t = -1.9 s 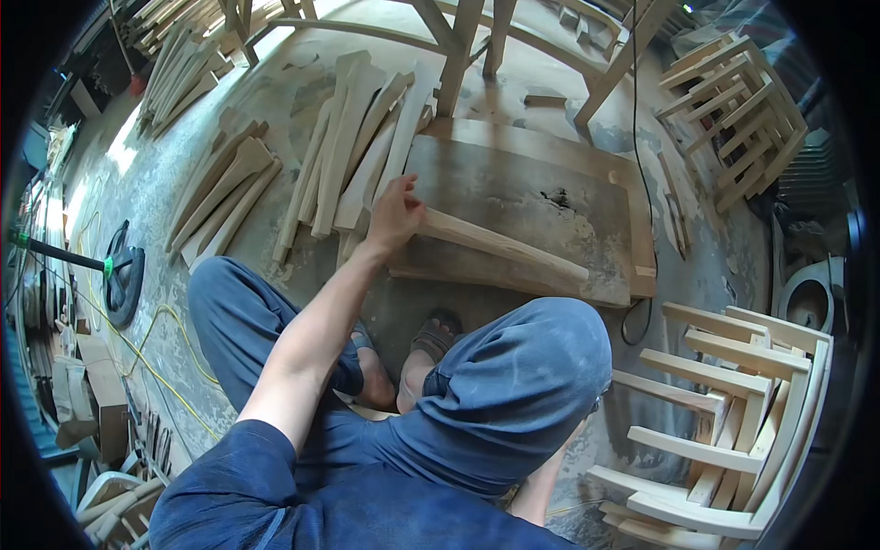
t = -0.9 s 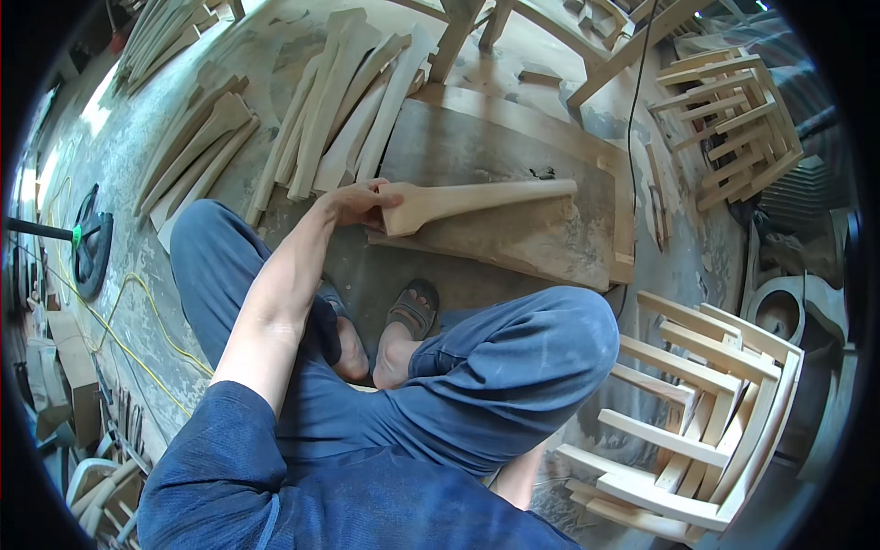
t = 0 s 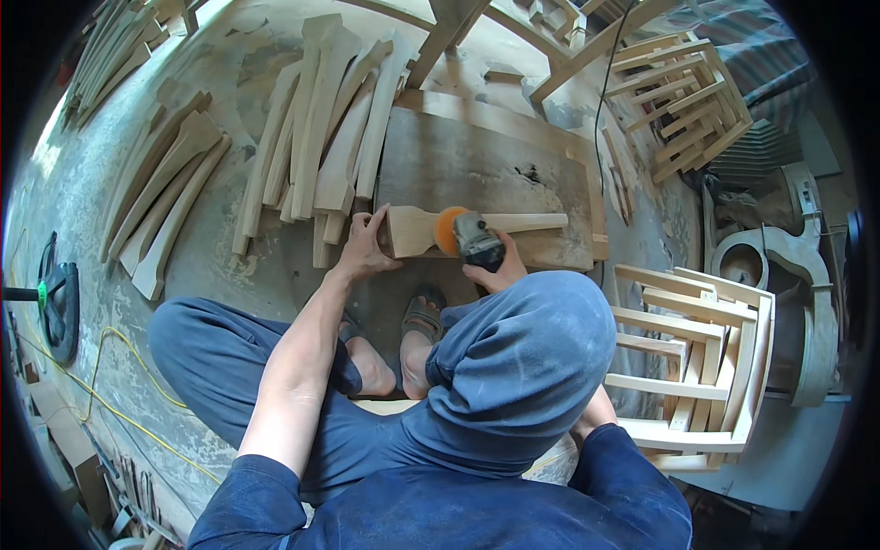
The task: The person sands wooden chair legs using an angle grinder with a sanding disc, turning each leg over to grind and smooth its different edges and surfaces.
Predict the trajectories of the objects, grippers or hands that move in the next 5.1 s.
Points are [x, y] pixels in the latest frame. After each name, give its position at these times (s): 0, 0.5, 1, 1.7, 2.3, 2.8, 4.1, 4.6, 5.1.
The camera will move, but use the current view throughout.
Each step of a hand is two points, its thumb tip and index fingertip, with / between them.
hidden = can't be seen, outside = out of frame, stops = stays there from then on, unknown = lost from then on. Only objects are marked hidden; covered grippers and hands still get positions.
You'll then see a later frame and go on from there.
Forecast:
angle grinder with orange sanding disc: [477, 243] [433, 233] [451, 242] [466, 236] [448, 232] [579, 250] [533, 245] [473, 258] [568, 256]
right hand: [463, 269]/[496, 232] [423, 260]/[448, 220] [444, 266]/[476, 227] [450, 254]/[482, 226] [441, 255]/[473, 223] [565, 241]/[569, 241] [522, 251]/[544, 238] [465, 288]/[491, 253] [558, 249]/[570, 246]

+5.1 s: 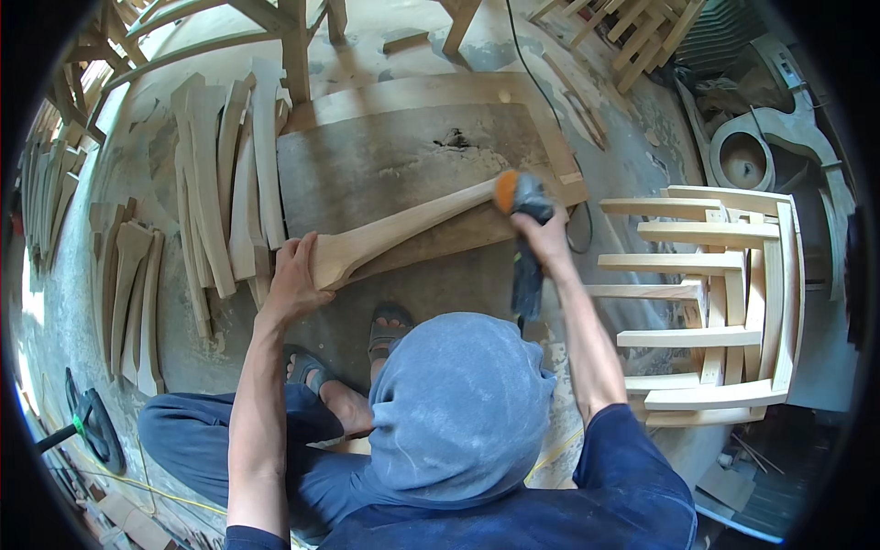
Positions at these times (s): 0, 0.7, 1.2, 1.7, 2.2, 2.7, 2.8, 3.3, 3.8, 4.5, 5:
angle grinder with orange sanding disc: [531, 219] [517, 226] [540, 221] [541, 221] [402, 252] [464, 233] [407, 253] [540, 224] [532, 229] [464, 238] [412, 244]
left hand: [328, 295]/[312, 232] [325, 295]/[307, 233] [325, 299]/[304, 243] [323, 299]/[304, 242] [330, 283]/[311, 232] [331, 287]/[313, 234] [328, 288]/[312, 234] [327, 288]/[313, 236] [327, 285]/[316, 236] [334, 272]/[318, 232] [333, 274]/[321, 233]
right hand: [514, 217]/[531, 206] [499, 231]/[522, 209] [520, 216]/[538, 204] [525, 217]/[536, 205] [398, 290]/[422, 237] [448, 256]/[483, 216] [401, 287]/[431, 235] [526, 215]/[537, 209] [516, 231]/[537, 217] [454, 263]/[483, 221] [399, 276]/[431, 224]

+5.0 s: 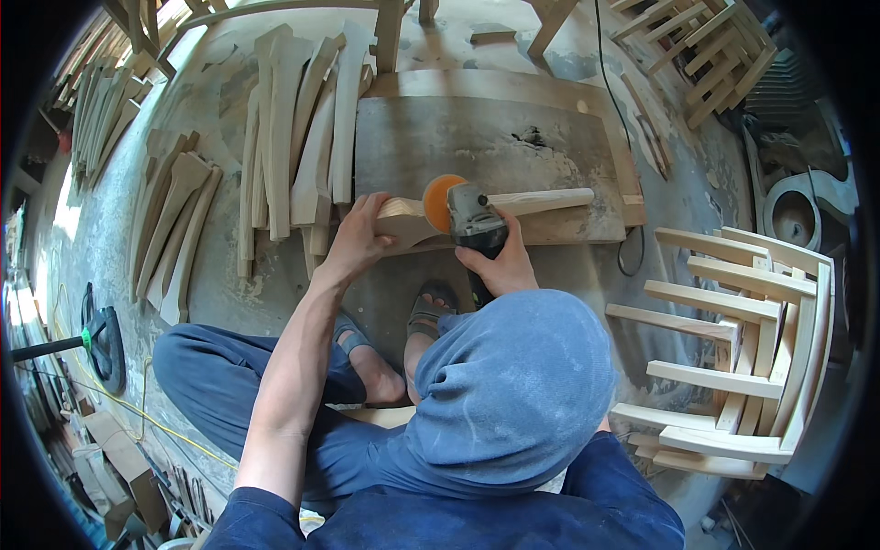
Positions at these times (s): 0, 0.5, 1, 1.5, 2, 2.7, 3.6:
angle grinder with orange sanding disc: [477, 225] [498, 235] [480, 244] [511, 243] [484, 242] [485, 235] [501, 236]
left hand: [392, 239]/[389, 197] [393, 237]/[390, 197] [403, 242]/[403, 216] [405, 243]/[403, 220] stops
right hand: [460, 253]/[499, 211] [479, 264]/[518, 222] [462, 275]/[499, 230] [488, 268]/[531, 233] [469, 277]/[505, 226] [471, 270]/[506, 221] [488, 260]/[530, 222]

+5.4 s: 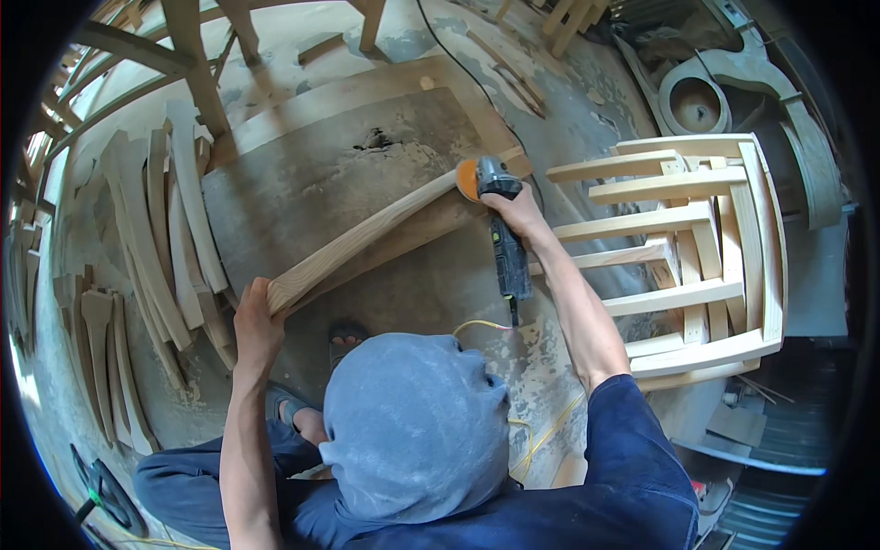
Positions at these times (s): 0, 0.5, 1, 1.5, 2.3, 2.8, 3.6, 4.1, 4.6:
tapered wooden chair leg: [374, 228] [362, 237] [360, 230] [353, 234] [360, 229] [360, 232] [351, 224] [355, 237] [363, 235]
angle grinder with orange sanding disc: [500, 201] [400, 248] [386, 258] [486, 211] [431, 244] [481, 219] [449, 221] [479, 217] [428, 236]
left hand: [281, 308]/[272, 290] [284, 308]/[274, 288] [281, 305]/[268, 285] [277, 301]/[267, 277] [273, 305]/[263, 282] [277, 307]/[266, 288] [264, 297]/[258, 267] [277, 311]/[267, 287] [272, 316]/[274, 289]
right hand: [471, 206]/[490, 187] [401, 278]/[425, 229] [387, 291]/[408, 235] [456, 215]/[479, 194] [425, 262]/[448, 217] [463, 222]/[490, 199] [436, 234]/[460, 203] [459, 222]/[481, 195] [422, 261]/[444, 219]

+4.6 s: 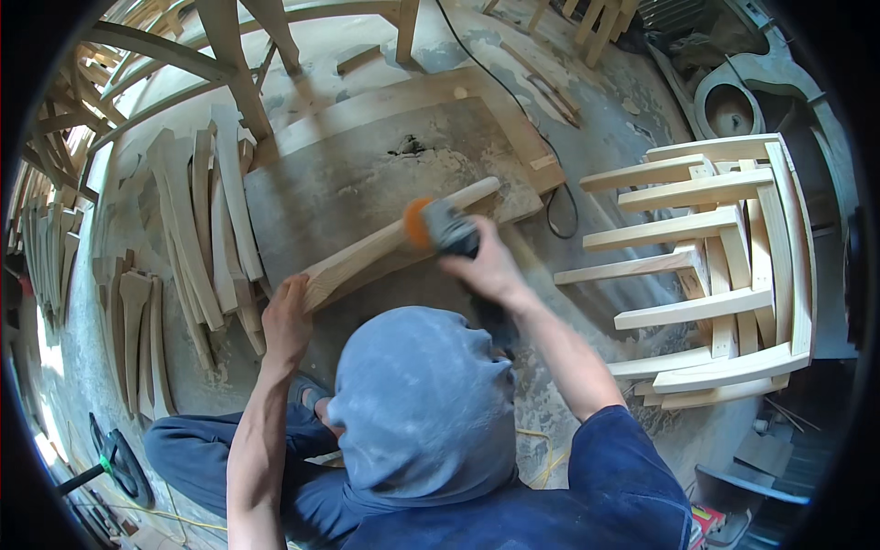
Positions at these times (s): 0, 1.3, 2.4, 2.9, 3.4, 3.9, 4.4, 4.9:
angle grinder with orange sanding disc: [457, 238] [518, 228] [383, 275] [394, 285] [401, 292] [406, 290] [456, 260] [550, 222]
left hand: [303, 306]/[306, 280] [307, 309]/[313, 269] [312, 304]/[319, 263] [319, 310]/[320, 267] [321, 316]/[320, 271] [316, 321]/[319, 277] [316, 324]/[319, 280] [333, 323]/[325, 275]
right hand: [449, 261]/[473, 223] [494, 234]/[515, 210] [372, 312]/[398, 251] [387, 317]/[414, 260] [393, 323]/[418, 265] [409, 323]/[430, 268] [454, 289]/[476, 241] [532, 218]/[540, 214]

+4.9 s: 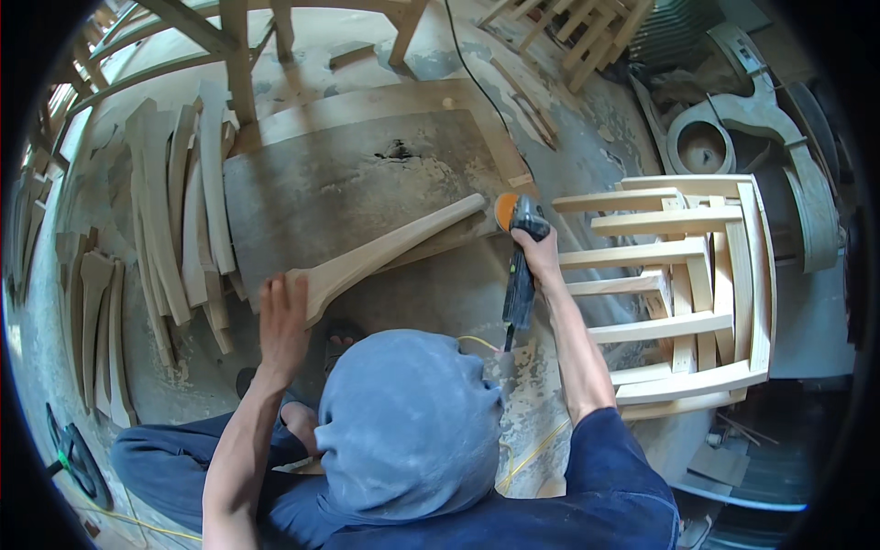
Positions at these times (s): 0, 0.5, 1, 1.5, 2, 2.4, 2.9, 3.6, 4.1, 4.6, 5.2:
angle grinder with orange sanding disc: [525, 239] [397, 264] [336, 281] [454, 242] [379, 267] [518, 222] [463, 236] [403, 283] [422, 270] [521, 237] [513, 235]
left hand: [304, 324]/[301, 275] [323, 321]/[285, 263] [325, 319]/[289, 266] [322, 316]/[289, 269] [314, 317]/[286, 272] [309, 317]/[282, 271] [310, 318]/[282, 273] [310, 320]/[283, 273] stops
right hand: [509, 234]/[516, 230] [394, 297]/[416, 242] [337, 316]/[355, 256] [441, 269]/[463, 233] [384, 299]/[411, 250] [499, 218]/[514, 216] [450, 249]/[477, 221] [406, 314]/[424, 261] [424, 296]/[447, 250] [502, 236]/[518, 223] [492, 233]/[509, 221]

